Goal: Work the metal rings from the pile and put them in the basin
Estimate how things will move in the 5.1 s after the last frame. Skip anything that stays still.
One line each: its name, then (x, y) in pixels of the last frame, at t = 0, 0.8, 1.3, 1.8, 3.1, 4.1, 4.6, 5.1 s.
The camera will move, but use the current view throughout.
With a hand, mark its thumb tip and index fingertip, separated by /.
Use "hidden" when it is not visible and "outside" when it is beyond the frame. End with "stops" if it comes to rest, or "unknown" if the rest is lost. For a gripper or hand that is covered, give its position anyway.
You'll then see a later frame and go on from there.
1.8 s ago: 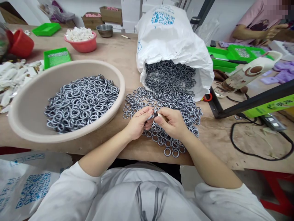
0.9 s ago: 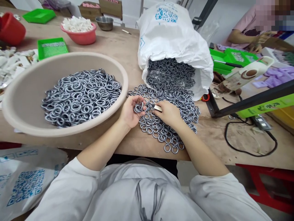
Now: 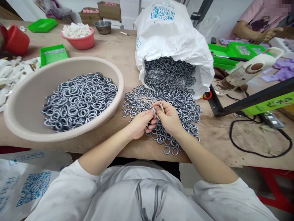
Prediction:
small cream-handled knife: (162, 109) (159, 115) (159, 112) (164, 107) hidden (159, 108) (159, 108) (163, 111)
gray metal ring: (154, 112) (153, 113) (143, 105) hidden hidden hidden hidden hidden
gray metal ring: hidden hidden hidden (156, 110) (164, 127) (140, 111) hidden hidden
left hand: (159, 108)/(155, 118) (156, 109)/(151, 116) (148, 105)/(149, 107) (155, 106)/(151, 112) (166, 123)/(157, 131) (146, 106)/(147, 102) (146, 101)/(145, 102) (155, 105)/(151, 114)
right hand: (155, 105)/(153, 107) (153, 115)/(159, 122) (152, 115)/(158, 115) (155, 107)/(154, 113) (161, 102)/(164, 111) (158, 109)/(159, 110) (156, 109)/(157, 112) (151, 113)/(151, 105)

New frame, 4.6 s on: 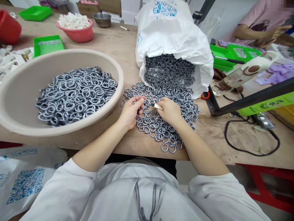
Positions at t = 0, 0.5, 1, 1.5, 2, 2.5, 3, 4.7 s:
small cream-handled knife: (158, 106) (163, 108) (167, 103) (157, 113) (178, 115) (199, 117) (218, 118) (227, 157)
gray metal ring: hidden (152, 107) (154, 113) (152, 110) (155, 116) hidden hidden hidden
left hand: (146, 98)/(145, 99) (155, 102)/(151, 111) (157, 106)/(152, 116) (155, 105)/(150, 113) (159, 109)/(151, 118) (156, 110)/(151, 116) (76, 78)/(77, 82) (145, 166)/(142, 164)
right hand: (156, 107)/(156, 110) (151, 111)/(151, 102) (158, 102)/(157, 110) (149, 116)/(157, 120) (162, 97)/(168, 109) (193, 85)/(190, 93) (246, 91)/(232, 108) (222, 151)/(212, 152)

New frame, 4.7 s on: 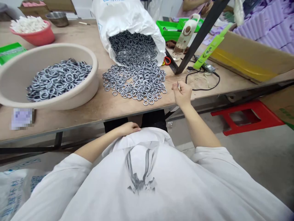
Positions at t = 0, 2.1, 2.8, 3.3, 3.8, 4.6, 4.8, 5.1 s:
small cream-handled knife: (179, 87) hidden (183, 89) (181, 93) (181, 91) (168, 81) (154, 77) (147, 72)
left hand: (138, 126)/(137, 128) (104, 122)/(102, 120) unknown
right hand: (174, 83)/(173, 90) (173, 120)/(173, 125) (189, 77)/(179, 86) (184, 83)/(177, 91) (183, 81)/(178, 90) (161, 80)/(164, 86) (149, 78)/(151, 81) (141, 74)/(142, 77)

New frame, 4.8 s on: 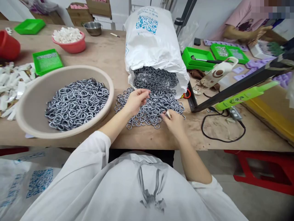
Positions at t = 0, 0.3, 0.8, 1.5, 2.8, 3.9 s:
small cream-handled knife: (168, 115) (162, 107) (157, 105) (151, 107) (150, 110) (158, 100)
gray metal ring: hidden hidden (150, 103) (147, 108) (147, 107) (141, 110)
left hand: (149, 94)/(150, 95) (149, 101)/(151, 100) (149, 102)/(148, 104) (148, 103)/(147, 113) (148, 104)/(144, 113) (144, 103)/(146, 105)
right hand: (162, 115)/(164, 117) (155, 107)/(156, 109) (147, 104)/(147, 101) (144, 109)/(144, 107) (148, 106)/(153, 114) (152, 100)/(153, 103)

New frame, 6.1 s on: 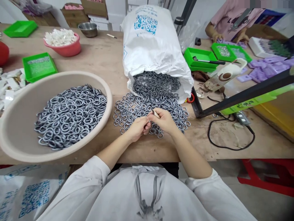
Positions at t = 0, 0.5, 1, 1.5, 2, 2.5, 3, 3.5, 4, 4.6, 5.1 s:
small cream-handled knife: (156, 114) (159, 102) (153, 114) (154, 113) (149, 118) (148, 117) (156, 111) (168, 108) (169, 106) (159, 124) (154, 109)
gray metal ring: (149, 118) (142, 115) hidden hidden hidden hidden hidden hidden hidden hidden hidden
gray metal ring: hidden hidden (147, 113) (148, 114) (144, 115) (144, 115) (147, 119) hidden hidden hidden hidden
left hand: (152, 118)/(147, 125) (145, 117)/(147, 110) (149, 112)/(146, 119) (149, 111)/(149, 116) (146, 109)/(142, 117) (146, 110)/(143, 118) (148, 116)/(148, 124) unknown
right hand: (147, 113)/(150, 116) (152, 103)/(154, 107) (145, 116)/(147, 112) (145, 113)/(146, 113) (143, 119)/(150, 124) (143, 116)/(147, 123) (149, 113)/(149, 116) (162, 108)/(165, 110) (163, 106)/(166, 112) (154, 108)/(154, 112) (150, 111)/(147, 109)

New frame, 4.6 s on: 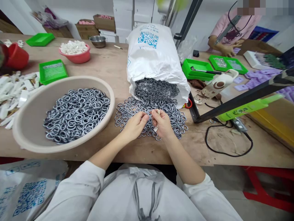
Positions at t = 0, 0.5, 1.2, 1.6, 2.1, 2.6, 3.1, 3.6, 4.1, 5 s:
small cream-handled knife: (157, 125) (152, 111) (148, 118) (152, 113) (155, 108) (152, 115) (144, 119) (146, 120) (155, 110) (150, 114)
gray metal ring: hidden (147, 112) (145, 115) (148, 118) (137, 116) hidden hidden hidden hidden hidden
gray metal ring: hidden hidden hidden hidden hidden (144, 115) (142, 115) (142, 116) (135, 113) hidden
left hand: (151, 117)/(149, 120) (148, 109)/(146, 118) (147, 109)/(143, 118) (151, 115)/(148, 124) (138, 113)/(139, 111) (146, 112)/(148, 115) (142, 109)/(140, 118) (144, 110)/(141, 118) (139, 106)/(139, 114) (145, 111)/(144, 120)
right hand: (152, 110)/(152, 114) (148, 112)/(146, 111) (145, 119)/(149, 124) (158, 107)/(161, 116) (151, 109)/(153, 112) (145, 115)/(144, 113) (143, 118)/(147, 124) (142, 120)/(147, 126) (149, 108)/(154, 113) (141, 113)/(146, 112)

